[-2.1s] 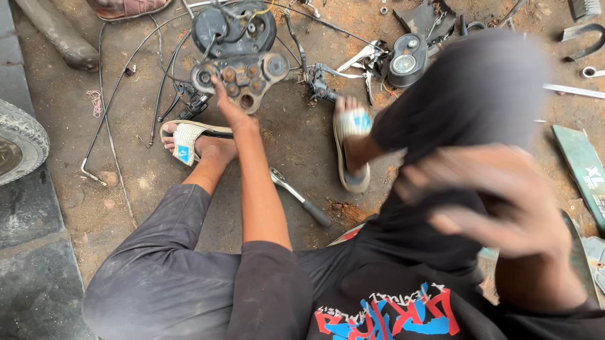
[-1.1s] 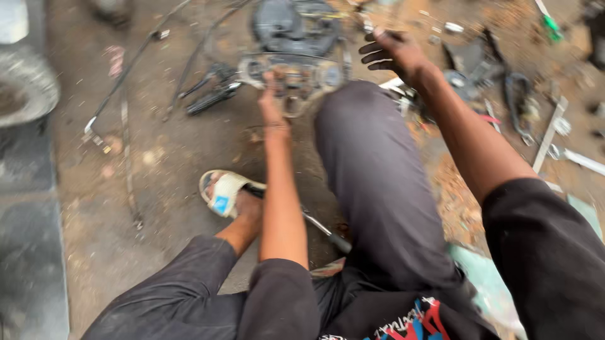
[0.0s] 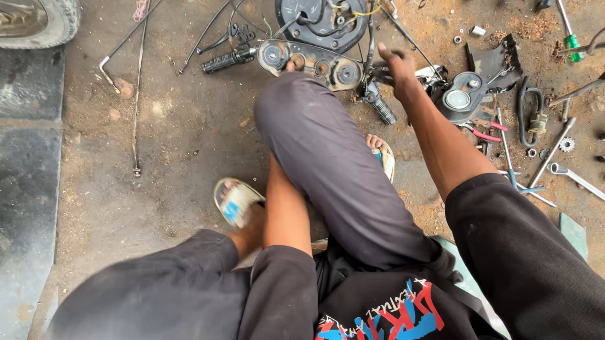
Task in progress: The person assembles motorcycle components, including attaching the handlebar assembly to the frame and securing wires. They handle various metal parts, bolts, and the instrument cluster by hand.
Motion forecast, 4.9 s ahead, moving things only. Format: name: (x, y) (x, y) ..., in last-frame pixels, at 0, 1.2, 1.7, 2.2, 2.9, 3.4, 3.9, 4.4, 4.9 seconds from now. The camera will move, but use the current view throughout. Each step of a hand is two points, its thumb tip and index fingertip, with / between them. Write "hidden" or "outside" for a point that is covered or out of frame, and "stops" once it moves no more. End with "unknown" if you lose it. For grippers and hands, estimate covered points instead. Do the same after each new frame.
handlebar assembly with instrument cluster and cables: (314, 45) (333, 74) (416, 111) (224, 121) outside hidden hidden hidden hidden
left hand: (293, 82)/(298, 74) (303, 106)/(303, 96) (372, 117)/(369, 113) (163, 142)/(185, 129) unknown
right hand: (380, 48)/(382, 53) (361, 5)/(374, 18) (427, 80)/(434, 90) (377, 77)/(381, 82) (235, 110)/(230, 125) unknown

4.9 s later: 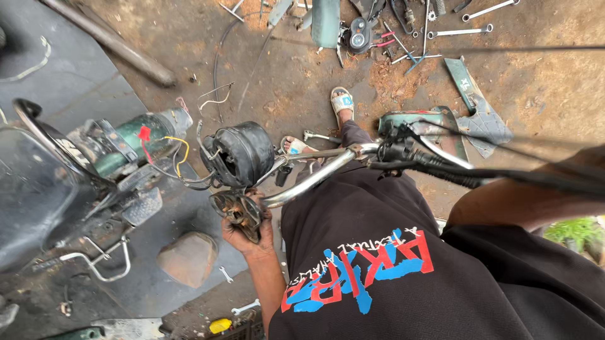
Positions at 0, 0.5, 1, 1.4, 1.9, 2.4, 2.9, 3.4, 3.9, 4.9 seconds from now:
handlebar assembly with instrument cluster and cables: (248, 187) (255, 168) (258, 150) (261, 137) (250, 153) (225, 190) (218, 191) (229, 188) (238, 182) (247, 134)
left hand: (226, 218)/(248, 190) (244, 205)/(244, 188) (251, 175)/(250, 164) (254, 154)/(256, 144) (238, 179)/(241, 165) (213, 212)/(214, 199) (207, 220)/(206, 203) (224, 219)/(225, 200) (230, 205)/(230, 194) (246, 154)/(248, 142)
right hand: outside/(589, 102) (560, 31)/(543, 43) (366, 106)/(378, 83) (368, 167)/(362, 140) (344, 117)/(313, 93) (340, 168)/(341, 163) (337, 115)/(328, 106) (336, 118)/(328, 110) (350, 138)/(342, 135) (358, 154)/(354, 130)

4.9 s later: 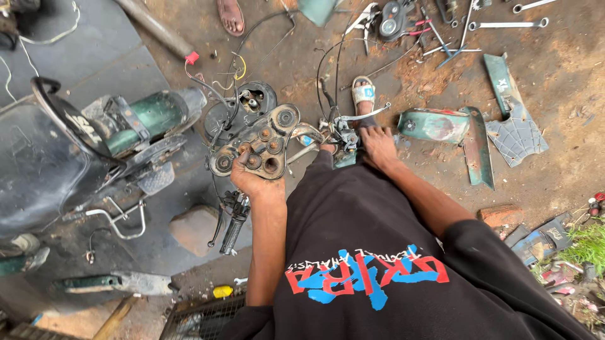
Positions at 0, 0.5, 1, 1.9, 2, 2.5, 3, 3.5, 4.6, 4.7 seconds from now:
handlebar assembly with instrument cluster and cables: (251, 128) (272, 99) (315, 77) (350, 99) (346, 96) (384, 45) (392, 23) outside (420, 33) (437, 18)
left hand: (244, 153)/(248, 141) (248, 89)/(251, 85) (315, 128)/(306, 113) (280, 44)/(274, 39) (280, 30)/(285, 28) outside outside outside outside outside
right hand: (365, 157)/(365, 131) (387, 171)/(385, 161) (374, 154)/(367, 143) (421, 190)/(425, 174) (422, 191)/(422, 174) (466, 171)/(462, 143) (492, 130)/(490, 111) (515, 111)/(514, 90) (545, 137)/(536, 121) (566, 130)/(555, 106)

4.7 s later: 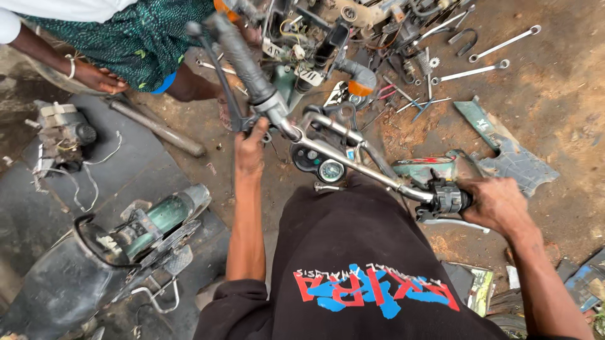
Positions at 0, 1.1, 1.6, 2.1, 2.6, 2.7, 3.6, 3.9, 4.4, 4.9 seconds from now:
handlebar assembly with instrument cluster and cables: (325, 145) (297, 9) outside outside outside outside outside outside outside outside
right hand: (467, 207)/(455, 185) (472, 123)/(483, 95) (483, 66)/(503, 26) (487, 22)/outside outside outside outside outside outside (366, 12)/(371, 24)

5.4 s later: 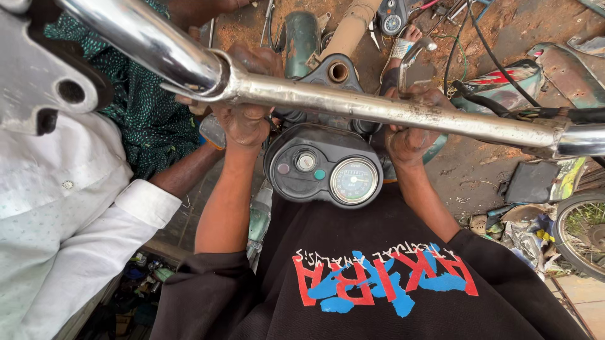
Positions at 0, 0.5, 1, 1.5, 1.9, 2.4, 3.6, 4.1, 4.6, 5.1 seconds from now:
handlebar assembly with instrument cluster and cables: (327, 130) (332, 134) (332, 136) (330, 126) (334, 114) (327, 133) (307, 100) (298, 68) hidden hidden
left hand: (265, 121)/(262, 81) (251, 125)/(256, 83) (269, 103)/(265, 79) (262, 109)/(268, 90) (270, 99)/(269, 82) (271, 88)/(272, 69) (271, 88)/(273, 80) (232, 63)/(244, 53) (233, 181)/(233, 168) (344, 206)/(342, 198)
right hand: (419, 108)/(416, 99) (411, 139)/(409, 116) (391, 123)/(394, 107) (373, 123)/(389, 93) (386, 116)/(402, 83) (480, 115)/(471, 126) (390, 147)/(396, 120) (415, 166)/(420, 156) (396, 214)/(407, 199) (397, 219)/(403, 204)

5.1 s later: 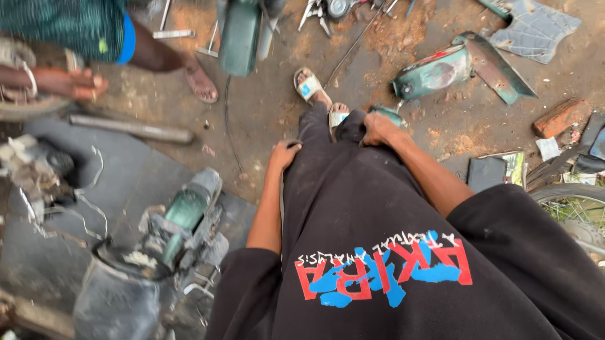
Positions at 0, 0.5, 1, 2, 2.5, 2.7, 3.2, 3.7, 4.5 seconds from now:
left hand: (299, 145)/(296, 140) (295, 171)/(293, 166) (289, 183)/(287, 175) (294, 163)/(290, 156) (277, 202)/(281, 199) (278, 208)/(283, 198) (304, 195)/(301, 178) (301, 189)/(299, 174) (296, 180)/(295, 167)
right hand: (361, 146)/(366, 130) (376, 159)/(378, 147) (386, 151)/(387, 143) (364, 124)/(367, 117) (339, 103)/(353, 68) (342, 135)/(348, 111) (383, 148)/(391, 136) (369, 134)/(373, 128) (373, 130)/(375, 125)

